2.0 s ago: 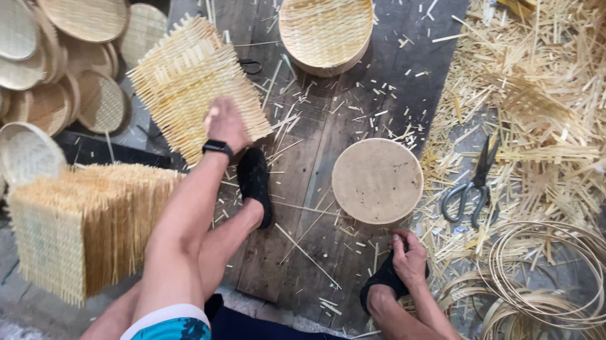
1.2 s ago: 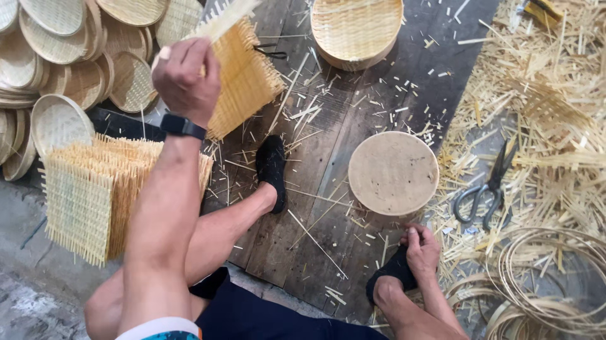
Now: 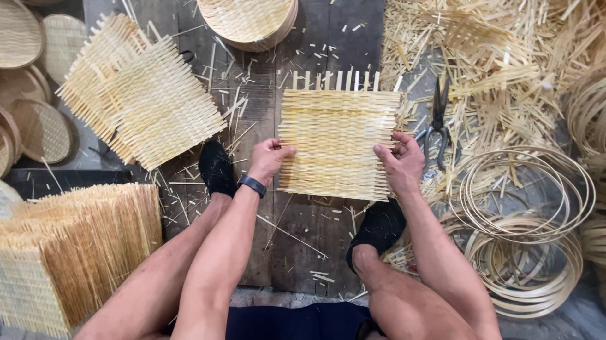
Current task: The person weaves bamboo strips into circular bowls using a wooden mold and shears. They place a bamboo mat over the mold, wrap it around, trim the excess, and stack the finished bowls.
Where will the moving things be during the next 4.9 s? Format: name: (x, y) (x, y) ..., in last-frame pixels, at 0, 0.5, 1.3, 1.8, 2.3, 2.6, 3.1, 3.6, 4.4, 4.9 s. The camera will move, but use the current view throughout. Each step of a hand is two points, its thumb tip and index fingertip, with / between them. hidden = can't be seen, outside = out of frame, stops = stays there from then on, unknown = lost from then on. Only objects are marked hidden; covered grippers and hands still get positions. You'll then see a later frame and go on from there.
woven bamboo mat (bowl body): (338, 142) (338, 140) (345, 133) (355, 139) stops
thin bamboo hoop: hidden hidden hidden (548, 195) (493, 215) (487, 236) (421, 285) (409, 310) (384, 173) (369, 191)
left hand: (294, 150)/(289, 144) (325, 163)/(341, 138) (341, 176)/(351, 141) (345, 174)/(341, 140) (422, 217)/(438, 194) (430, 221)/(421, 189) (396, 214)/(403, 201) (364, 179)/(401, 216) (284, 150)/(306, 176) (304, 127)/(303, 150)
right hand: (377, 148)/(392, 134) (407, 84)/(402, 89) (492, 165)/(505, 155) (503, 231)/(505, 226) (564, 284)/(561, 274) outside/(604, 258) (425, 227)/(447, 216) (365, 251)/(375, 241) (518, 163)/(467, 168) (452, 149)/(425, 167)

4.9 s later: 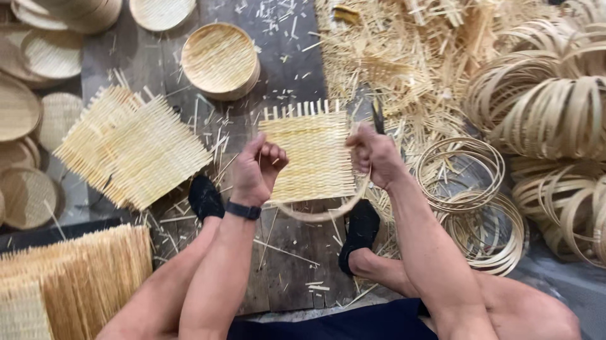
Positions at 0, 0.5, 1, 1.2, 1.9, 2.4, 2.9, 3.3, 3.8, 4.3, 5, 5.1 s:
woven bamboo mat (bowl body): (308, 154) (308, 154) (308, 154) (308, 154) (308, 154) (308, 154) (300, 131) (304, 135) (296, 135) (295, 132) (301, 141) (299, 138)
thin bamboo hoop: (317, 172) (298, 147) (297, 158) (296, 156) (296, 154) (297, 152) (306, 153) (307, 153) (300, 147) (298, 146) (303, 154) (301, 151)
left hand: (258, 134)/(260, 150) (248, 146)/(253, 151) (264, 167)/(259, 164) (262, 165)/(258, 163) (261, 163)/(256, 160) (261, 154)/(257, 159) (289, 125)/(283, 124) (293, 117)/(289, 124) (292, 116)/(288, 121) (290, 113)/(286, 121) (285, 121)/(271, 116) (275, 131)/(263, 131)
right hand: (363, 127)/(351, 145) (341, 143)/(341, 136) (332, 151)/(336, 144) (332, 149)/(335, 143) (331, 142)/(335, 142) (331, 143)/(335, 142) (289, 189)/(285, 153) (294, 193)/(288, 162) (300, 121)/(300, 114) (304, 110)/(303, 111) (287, 111)/(288, 117) (281, 119)/(287, 122)

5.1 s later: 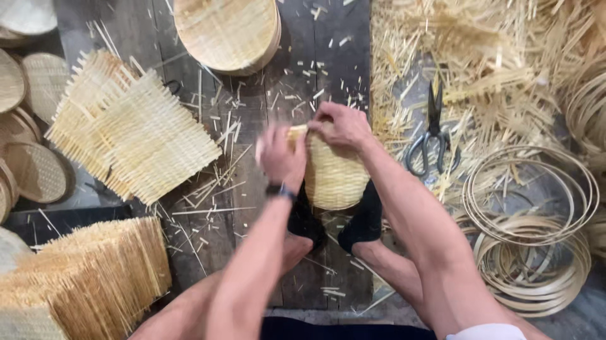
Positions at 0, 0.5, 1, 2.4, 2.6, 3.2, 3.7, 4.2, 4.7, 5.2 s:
woven bamboo mat (bowl body): (334, 167) (331, 168) (332, 172) (331, 175) (333, 182) (325, 180) (324, 185) (330, 169) (339, 181) (342, 176)
thin bamboo hoop: (334, 165) (334, 166) (337, 167) (331, 174) (333, 190) hidden hidden hidden hidden hidden
round wooden mold: hidden hidden hidden hidden (334, 157) (330, 181) (328, 189) (332, 171) (341, 181) (345, 178)
left hand: (304, 134)/(289, 132) (295, 147)/(292, 150) (294, 158)/(291, 160) (281, 168)/(290, 160) (259, 172)/(279, 163) (269, 177)/(274, 175) (252, 175)/(256, 170) (225, 169)/(225, 161) (246, 168)/(243, 158) (337, 203)/(359, 164)
right hand: (313, 120)/(321, 121) (305, 129)/(323, 130) (289, 148)/(304, 138) (375, 184)/(379, 172) (407, 173)/(389, 172) (320, 213)/(304, 162) (330, 209)/(308, 165) (327, 198)/(340, 149) (326, 200)/(340, 149) (419, 163)/(440, 151)

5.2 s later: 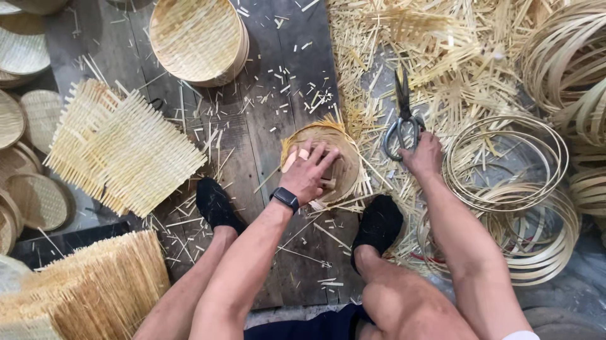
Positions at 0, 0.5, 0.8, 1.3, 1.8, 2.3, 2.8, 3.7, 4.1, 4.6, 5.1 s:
woven bamboo mat (bowl body): (322, 162) (312, 161) (308, 161) (314, 161) (314, 163) (316, 164) (316, 164) (316, 166) stops
round wooden mold: (325, 164) (314, 164) (310, 163) (316, 162) (316, 163) (318, 165) (318, 166) (318, 169) stops
black metal shears: (404, 115) (399, 133) (344, 164) (388, 174) (373, 159) (375, 152) (380, 148) (373, 150) (363, 152) (368, 149) (370, 150)
left hand: (321, 190)/(335, 148) (323, 186)/(313, 142) (323, 186)/(314, 143) (335, 176)/(302, 141) (335, 176)/(301, 140) (332, 185)/(311, 141) (327, 191)/(321, 144) (335, 181)/(302, 147) (336, 172)/(305, 147) (331, 178)/(303, 146) (328, 188)/(301, 148)
right hand: (403, 147)/(421, 133) (393, 164)/(395, 154) (343, 176)/(347, 178) (378, 187)/(400, 182) (377, 171)/(395, 169) (379, 158)/(398, 154) (383, 157)/(401, 149) (386, 149)/(396, 150) (372, 155)/(388, 152) (383, 151)/(392, 151) (383, 153)/(394, 152)

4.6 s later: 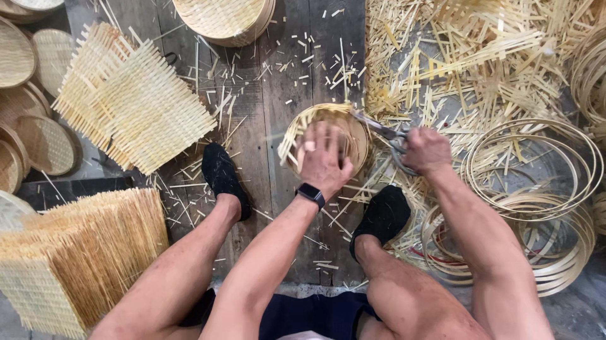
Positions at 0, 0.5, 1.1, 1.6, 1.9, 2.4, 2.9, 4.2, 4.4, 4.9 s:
woven bamboo mat (bowl body): (327, 144) (330, 147) (329, 149) (327, 147) (329, 148) (327, 151) (324, 151) (341, 158) stops
round wooden mold: (329, 146) (332, 149) (330, 151) (328, 147) (329, 148) (328, 151) (325, 151) (341, 160) stops
black metal shears: (390, 135) (394, 137) (397, 140) (392, 136) (402, 145) (390, 136) (388, 133) (445, 106) stops
left hand: (349, 160)/(325, 122) (344, 171)/(322, 125) (330, 180)/(340, 129) (343, 173)/(311, 126) (336, 176)/(318, 124) (343, 166)/(325, 126) (344, 162)/(336, 139) (343, 118)/(341, 115) (347, 118)/(344, 117) (307, 141)/(300, 143)
right hand: (405, 140)/(415, 140) (405, 141)/(417, 142) (399, 145)/(417, 130) (394, 146)/(413, 136) (406, 140)/(415, 137) (404, 152)/(416, 138) (404, 146)/(414, 136) (370, 147)/(372, 143) (369, 145)/(373, 143) (377, 166)/(377, 165)

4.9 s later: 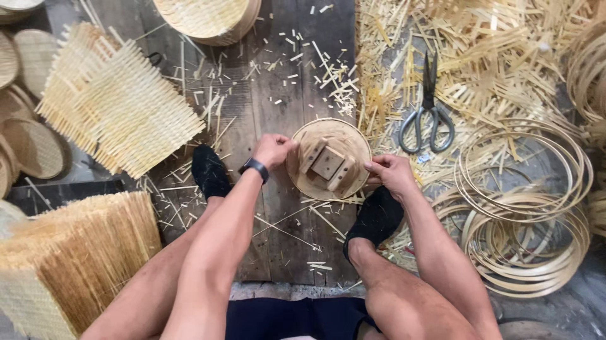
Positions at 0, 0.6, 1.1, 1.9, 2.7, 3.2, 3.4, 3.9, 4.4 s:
woven bamboo mat (bowl body): (329, 159) (329, 155) (328, 145) (367, 115) (366, 107) (300, 109) (258, 84) (272, 115) (313, 138)
round wooden mold: (329, 161) (328, 153) (328, 145) (368, 132) (371, 126) (402, 136) (359, 128) (365, 164) (359, 156)
left hand: (295, 140)/(288, 143) (287, 151)/(290, 152) (306, 174)/(311, 179) (347, 118)/(339, 115) (343, 105)/(342, 105) (260, 101)/(259, 101) (210, 89)/(213, 86) (225, 104)/(224, 99) (276, 111)/(271, 105)
right hand: (366, 164)/(367, 162) (366, 167)/(363, 165) (353, 171)/(351, 173) (342, 164)/(391, 111) (348, 159)/(393, 111) (416, 167)/(424, 119) (370, 149)/(385, 110) (389, 168)/(392, 154) (385, 174)/(382, 171)

